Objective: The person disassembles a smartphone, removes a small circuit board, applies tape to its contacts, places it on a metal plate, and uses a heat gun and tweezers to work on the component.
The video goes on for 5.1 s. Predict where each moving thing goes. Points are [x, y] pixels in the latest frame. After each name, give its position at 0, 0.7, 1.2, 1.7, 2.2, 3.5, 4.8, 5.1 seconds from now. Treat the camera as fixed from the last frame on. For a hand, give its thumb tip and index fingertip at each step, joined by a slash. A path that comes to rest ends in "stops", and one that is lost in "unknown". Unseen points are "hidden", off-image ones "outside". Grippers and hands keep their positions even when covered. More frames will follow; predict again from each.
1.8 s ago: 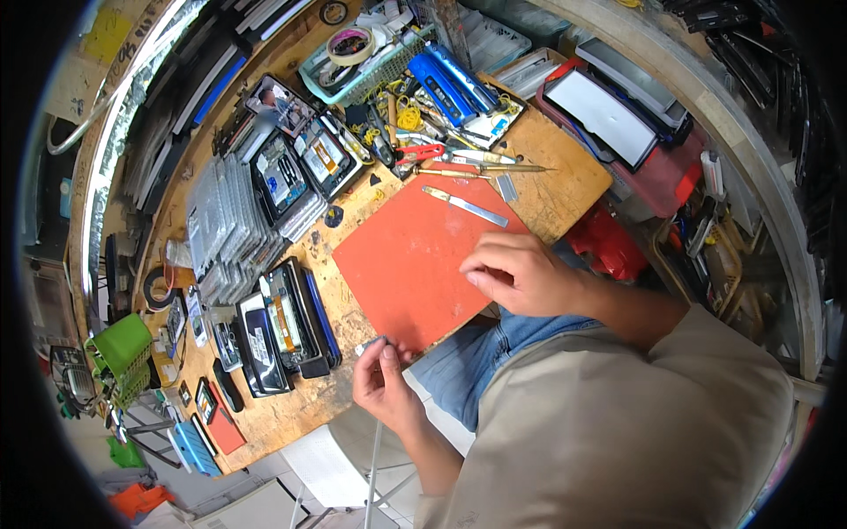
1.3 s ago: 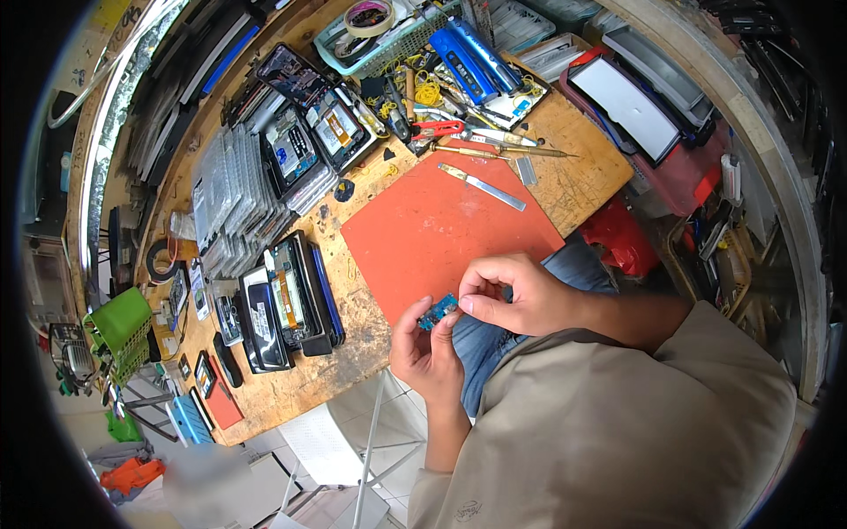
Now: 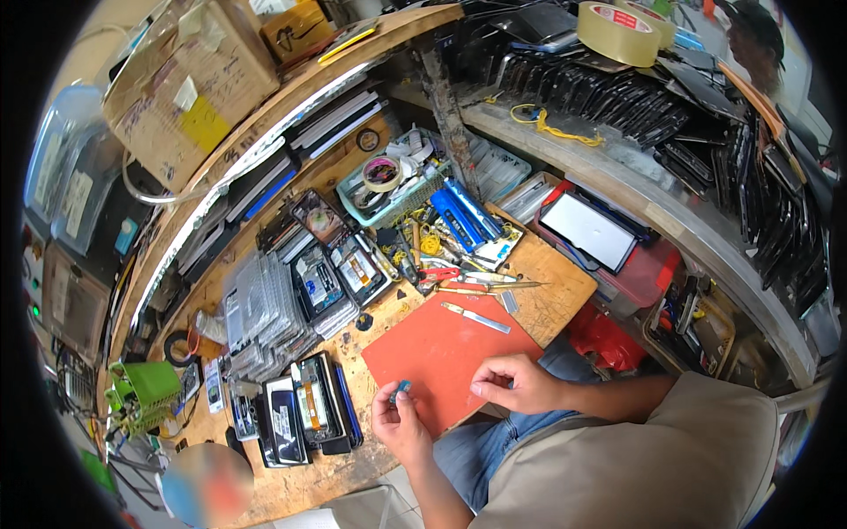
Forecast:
small blue circuit board: [400, 390] [406, 400] [410, 394] [445, 372] [441, 378] stops
thin green tape roll: [383, 173] [383, 173] [383, 169] [376, 159] [358, 195] [380, 285] [320, 303] [365, 284]
red-handled cutters: [439, 275] [439, 275] [439, 275] [439, 275] [439, 275] hidden hidden [431, 252]
left hand: [402, 391]/[395, 382] [409, 395]/[411, 388] [414, 387]/[415, 378] [442, 375]/[438, 370] [421, 367]/[416, 363] [356, 296]/[365, 286] [346, 313]/[331, 298] [364, 296]/[352, 285]
right hand: [472, 390]/[476, 392] [425, 307]/[417, 299] [365, 195]/[366, 186] [373, 157]/[373, 160] [371, 210]/[370, 210] [390, 279]/[379, 274] [432, 281]/[438, 274] [447, 255]/[443, 240]

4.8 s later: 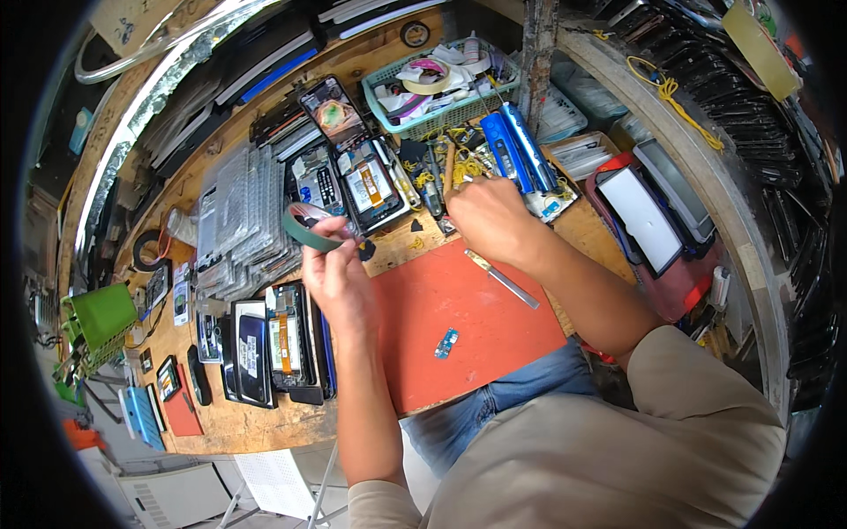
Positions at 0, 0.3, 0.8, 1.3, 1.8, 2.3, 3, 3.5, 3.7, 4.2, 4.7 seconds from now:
thin green tape roll: [315, 226] [381, 210] [416, 233] [410, 213] [399, 210] [397, 189] [394, 195] [394, 196] [393, 199] [393, 202] [389, 209]
red-handled cutters: hidden [470, 187] [425, 197] [423, 254] [427, 254] [433, 252] [434, 258] [433, 258] [433, 259] [431, 268] [429, 278]
left hand: [345, 239]/[330, 217] [374, 223]/[360, 204] [385, 227]/[386, 223] [388, 221]/[381, 214] [389, 226]/[367, 204] [396, 239]/[364, 215] [389, 239]/[380, 237] [383, 232]/[372, 225] [375, 232]/[366, 232] [369, 235]/[361, 234] [357, 238]/[354, 242]
right hand: [456, 217]/[464, 210] [481, 192]/[480, 172] [414, 205]/[413, 191] [430, 249]/[419, 239] [427, 245]/[410, 236] [428, 231]/[406, 218] [429, 232]/[410, 224] [428, 235]/[410, 227] [425, 235]/[411, 230] [421, 238]/[409, 234] [416, 248]/[411, 242]

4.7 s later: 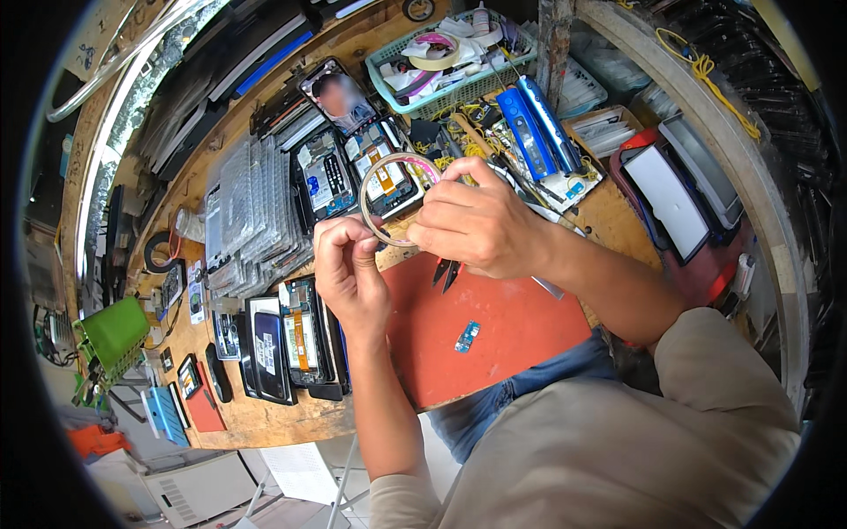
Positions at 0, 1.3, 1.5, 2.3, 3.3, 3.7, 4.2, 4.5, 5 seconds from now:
red-handled cutters: [447, 270] [454, 271] [443, 258] [453, 248] [451, 263] [451, 275] [451, 275] [451, 261] [449, 272]
left hand: [369, 230]/[365, 236] [370, 234]/[364, 242] [387, 240]/[390, 241] [383, 222]/[374, 213] [363, 227]/[359, 212] [363, 233]/[359, 219] [363, 230]/[361, 234] [364, 224]/[363, 217] [365, 233]/[359, 235]
right hand: [432, 239]/[426, 233] [433, 241]/[418, 237] [429, 225]/[428, 217] [437, 227]/[418, 217] [444, 230]/[424, 236] [439, 241]/[424, 241] [439, 243]/[419, 241] [437, 229]/[421, 228] [437, 239]/[420, 238]

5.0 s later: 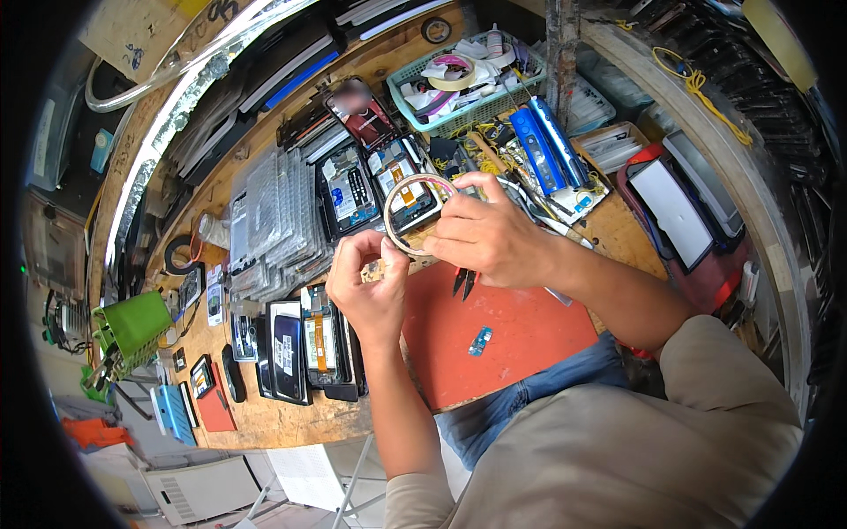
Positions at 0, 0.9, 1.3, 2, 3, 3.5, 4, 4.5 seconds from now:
thin green tape roll: [421, 214] [410, 215] [378, 256] [364, 264] hidden hidden hidden hidden
red-handled cutters: [464, 279] [481, 253] [479, 189] [400, 95] [403, 93] [411, 87] [417, 85] [432, 80]
left hand: [387, 241]/[381, 243] [383, 232]/[360, 202] [374, 231]/[372, 201] [382, 225]/[391, 210] [312, 376]/[317, 373] [317, 428]/[328, 422] [196, 323]/[198, 318] [190, 235]/[199, 237]
right hand: [454, 248]/[438, 246] [461, 239]/[433, 233] [463, 168]/[451, 160] [389, 108]/[395, 102] [394, 101]/[400, 97] [397, 94]/[406, 96] [407, 103]/[410, 101] [417, 99]/[414, 97]

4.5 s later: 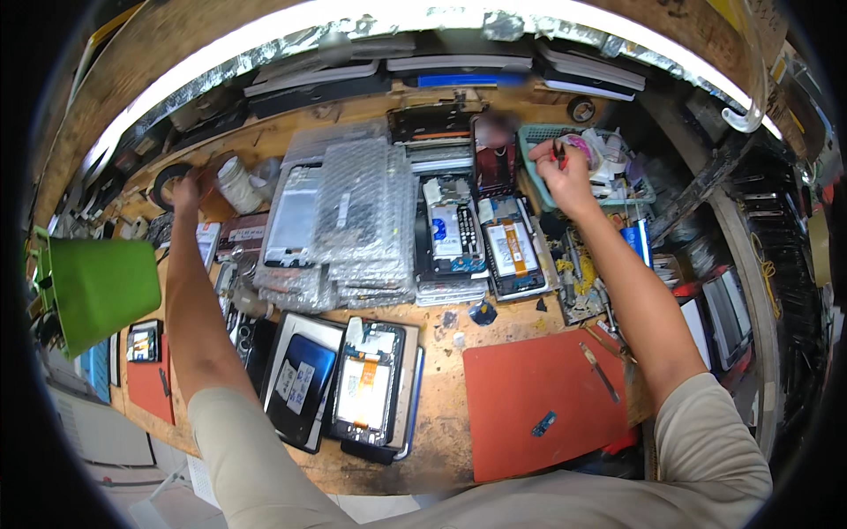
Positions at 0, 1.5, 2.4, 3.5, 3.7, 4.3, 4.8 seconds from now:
red-handled cutters: [559, 153] [575, 444] [503, 521] [570, 484] [568, 485] [584, 481] hidden
thick black foam tape roll: [172, 186] [490, 484] [509, 482] [537, 484] [533, 485] [525, 482] [515, 366]
left hand: [191, 167]/[198, 173] [395, 486]/[387, 459] [439, 505]/[432, 499] [516, 477]/[514, 476] [526, 484]/[520, 482] [515, 482]/[506, 482] [400, 503]/[407, 494]
right hand: [536, 162]/[531, 158] [548, 433]/[538, 429] [478, 511]/[486, 499] [579, 483]/[557, 462] [569, 487]/[569, 473] [565, 498]/[562, 474] [550, 425]/[552, 400]

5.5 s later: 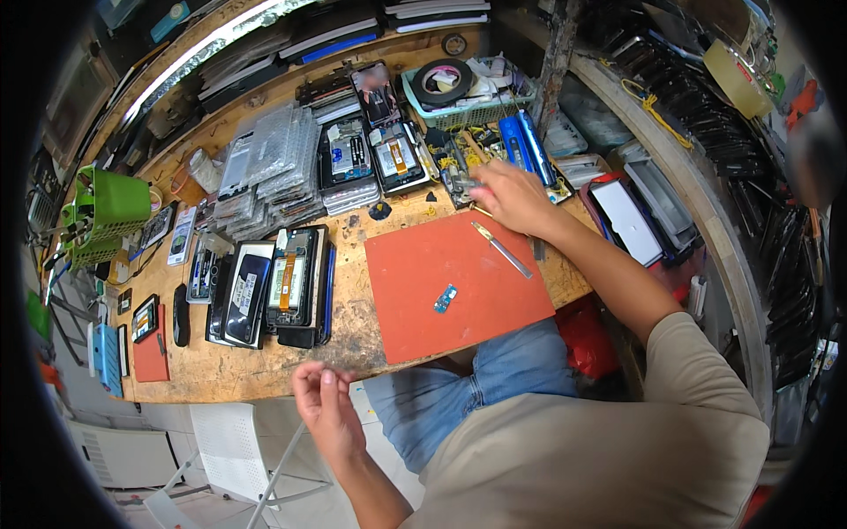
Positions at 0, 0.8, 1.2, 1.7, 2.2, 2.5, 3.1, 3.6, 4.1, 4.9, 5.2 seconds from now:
small blue circuit board: [446, 298] [446, 298] [451, 301] [434, 304] [443, 313] [438, 317] [435, 314] [442, 315] [444, 318] [439, 324] [443, 326]
small dark piece of tape: [331, 377] [476, 352] [482, 315] [447, 310] [452, 319] [445, 321] [445, 323] [449, 320] [449, 321] hidden hidden
left hand: [328, 374]/[318, 363] [465, 354]/[458, 341] [439, 307]/[432, 301] [433, 315]/[424, 301] [440, 327]/[433, 317] [441, 331]/[434, 320] [435, 326]/[430, 325] [444, 328]/[438, 327] [446, 330]/[439, 327] [436, 327]/[433, 330] [437, 329]/[435, 335]
right hand: [472, 191]/[473, 174] [487, 351]/[483, 344] [491, 322]/[484, 310] [458, 312]/[446, 306] [458, 317]/[450, 314] [452, 324]/[444, 319] [458, 328]/[452, 321] [456, 326]/[454, 321] [454, 324]/[453, 321] [449, 325]/[441, 329] [455, 326]/[448, 319]

